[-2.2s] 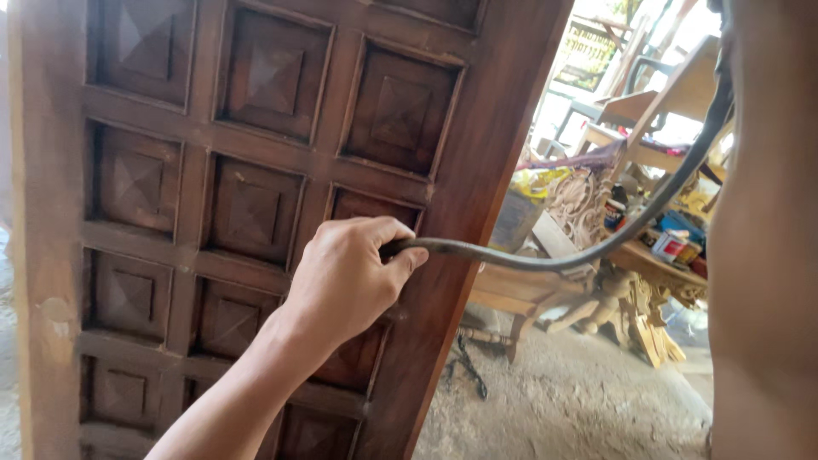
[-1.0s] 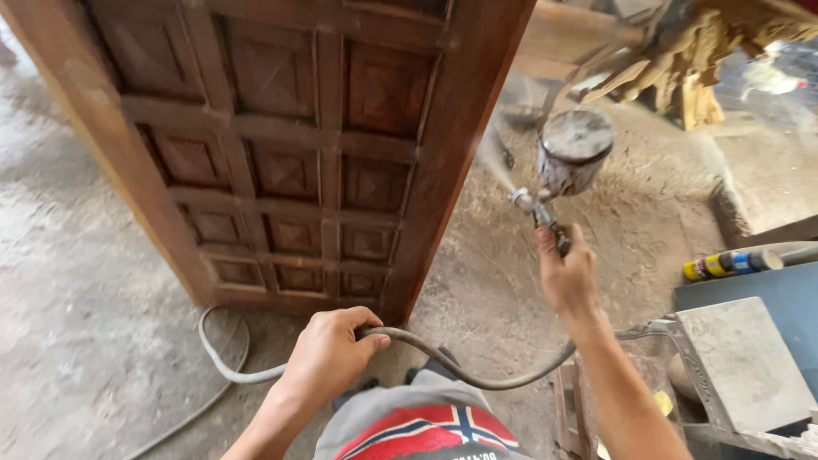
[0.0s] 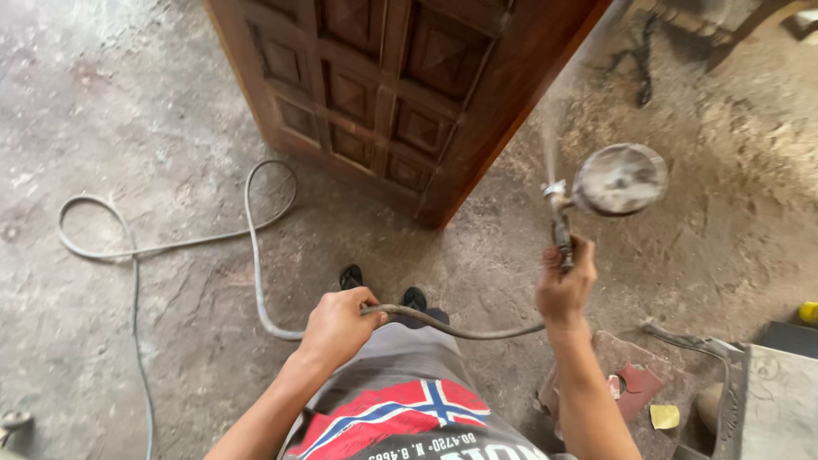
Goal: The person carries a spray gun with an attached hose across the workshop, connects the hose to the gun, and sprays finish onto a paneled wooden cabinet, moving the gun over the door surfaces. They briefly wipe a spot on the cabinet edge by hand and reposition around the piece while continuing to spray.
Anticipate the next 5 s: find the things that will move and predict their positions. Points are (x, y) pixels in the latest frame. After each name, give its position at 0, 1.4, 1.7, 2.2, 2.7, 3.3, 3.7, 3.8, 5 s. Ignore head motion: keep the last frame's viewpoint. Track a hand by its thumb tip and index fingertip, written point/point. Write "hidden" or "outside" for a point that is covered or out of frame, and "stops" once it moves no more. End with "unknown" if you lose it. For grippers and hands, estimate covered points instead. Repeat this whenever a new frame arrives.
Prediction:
metal spray gun with paint cup: (585, 197) (536, 256) (484, 269) (458, 282) (441, 275) (496, 265) (363, 253) (297, 248) (217, 135)
long gray air hose: (383, 308) (321, 344) (323, 356) (323, 357) (323, 357) (294, 334) (188, 375) (121, 421) (130, 247)
left hand: (385, 314)/(375, 307) (388, 331)/(380, 326) (385, 343)/(378, 338) (378, 347)/(372, 345) (376, 350)/(369, 348) (345, 336)/(340, 334) (244, 365)/(241, 366) (184, 408)/(181, 410) (120, 251)/(123, 246)
right hand: (552, 242)/(561, 239) (502, 275)/(518, 265) (465, 284)/(484, 276) (445, 298)/(459, 292) (434, 293)/(446, 289) (460, 281)/(480, 275) (351, 286)/(361, 274) (287, 288)/(296, 272) (188, 157)/(213, 155)

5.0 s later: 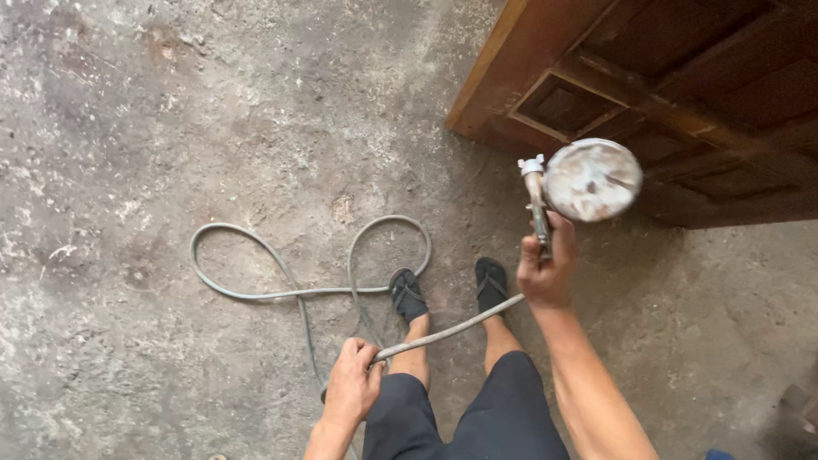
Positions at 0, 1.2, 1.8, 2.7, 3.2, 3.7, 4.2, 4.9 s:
metal spray gun with paint cup: (565, 192) (683, 162) (517, 173) (466, 181) (591, 88) outside outside hidden
long gray air hose: (390, 351) (391, 307) (407, 301) (408, 317) (399, 314) (410, 267) (377, 114) outside
left hand: (382, 361)/(379, 350) (387, 317)/(381, 303) (406, 307)/(402, 299) (401, 327)/(401, 317) (385, 322)/(382, 306) (379, 284)/(375, 259) (347, 108)/(354, 89) outside
right hand: (527, 240)/(535, 218) (585, 224)/(610, 179) (495, 206)/(519, 183) (460, 212)/(477, 200) (557, 168)/(587, 151) outside (636, 85)/(679, 83) unknown

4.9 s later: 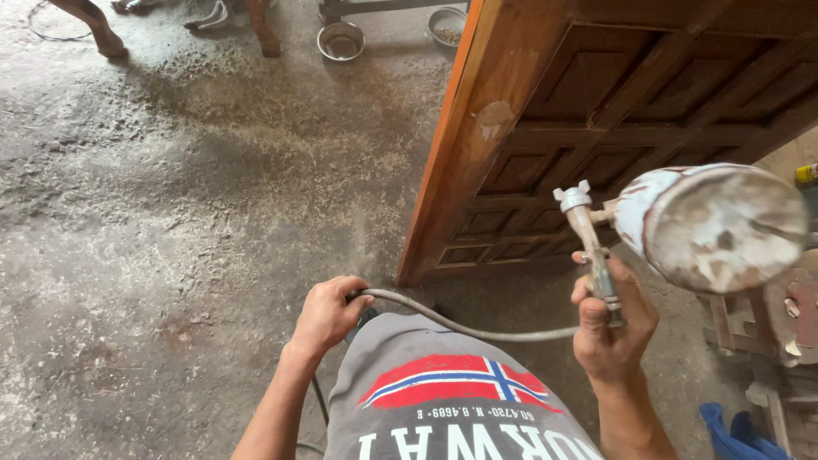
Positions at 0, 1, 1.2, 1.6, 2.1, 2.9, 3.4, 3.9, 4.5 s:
metal spray gun with paint cup: (645, 227) (529, 225) (557, 184) (700, 128) (689, 189) (644, 226) (610, 212) (603, 197) (572, 205)
long gray air hose: (390, 295) (410, 301) (414, 287) (412, 271) (400, 290) (438, 290) (455, 306) (437, 286) (342, 249)
left hand: (369, 299)/(366, 288) (397, 300)/(391, 287) (402, 288)/(397, 275) (396, 274)/(391, 261) (382, 294)/(374, 280) (431, 294)/(415, 285) (448, 311)/(427, 299) (432, 290)/(412, 274) (329, 245)/(327, 225)
right hand: (587, 305)/(587, 253) (521, 290)/(529, 277) (543, 261)/(552, 250) (639, 238)/(628, 208) (642, 271)/(624, 242) (625, 274)/(606, 270) (601, 258)/(586, 249) (592, 246)/(578, 235) (524, 250)/(525, 244)

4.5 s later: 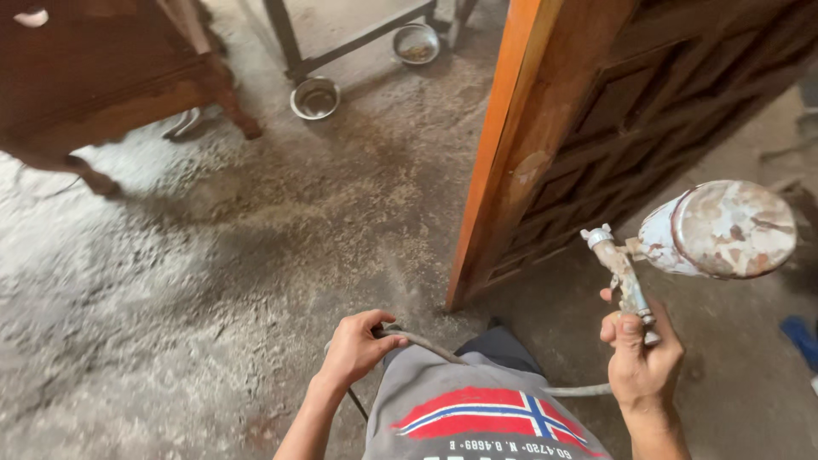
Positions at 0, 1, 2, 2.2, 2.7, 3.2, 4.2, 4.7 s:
metal spray gun with paint cup: (658, 249) (624, 284) (604, 296) (603, 304) (681, 367) outside outside outside
long gray air hose: (417, 340) (403, 343) (399, 339) (400, 345) (439, 382) outside outside outside
left hand: (404, 342)/(391, 318) (392, 345)/(385, 316) (390, 336)/(386, 308) (390, 344)/(385, 315) (423, 380)/(427, 361) (604, 455)/(597, 432) outside outside
right hand: (628, 314)/(614, 294) (575, 354)/(584, 322) (556, 358)/(571, 327) (558, 362)/(576, 329) (630, 419)/(642, 384) outside outside outside

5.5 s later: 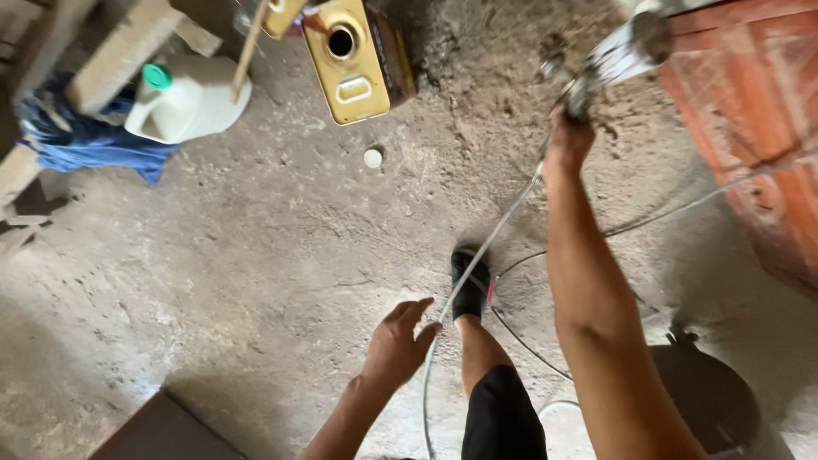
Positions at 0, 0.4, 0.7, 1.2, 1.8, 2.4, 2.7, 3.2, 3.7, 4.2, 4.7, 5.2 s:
metal spray gun with paint cup: (603, 66) (581, 58) (572, 57) (572, 57) hidden hidden hidden hidden hidden hidden hidden hidden
long gray air hose: (463, 281) (458, 285) outside stops
left hand: (437, 326)/(430, 299) (432, 325)/(426, 300) (379, 366)/(373, 339) outside outside (57, 459)/(74, 450) outside/(122, 457) outside outside outside outside outside
right hand: (559, 83)/(560, 82) (540, 67)/(559, 60) (490, 167)/(510, 164) outside outside outside outside outside outside outside outside outside

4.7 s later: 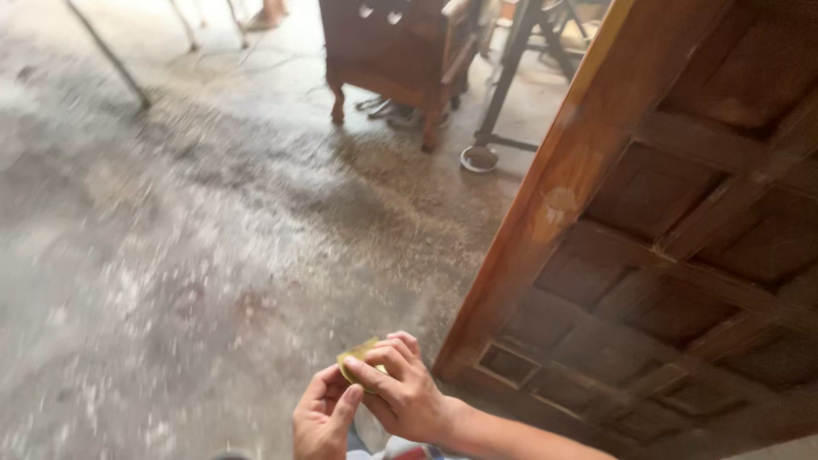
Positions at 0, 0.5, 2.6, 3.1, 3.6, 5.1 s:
small yellow sandpaper piece: (358, 358) (426, 215) (527, 193) (543, 167) (531, 187) hidden
left hand: (353, 391)/(347, 366) (428, 237)/(430, 228) unknown
right hand: (353, 388)/(345, 359) (424, 228)/(434, 199) (522, 188)/(539, 196) (520, 171)/(538, 178) (522, 181)/(536, 195) (380, 270)/(386, 281)

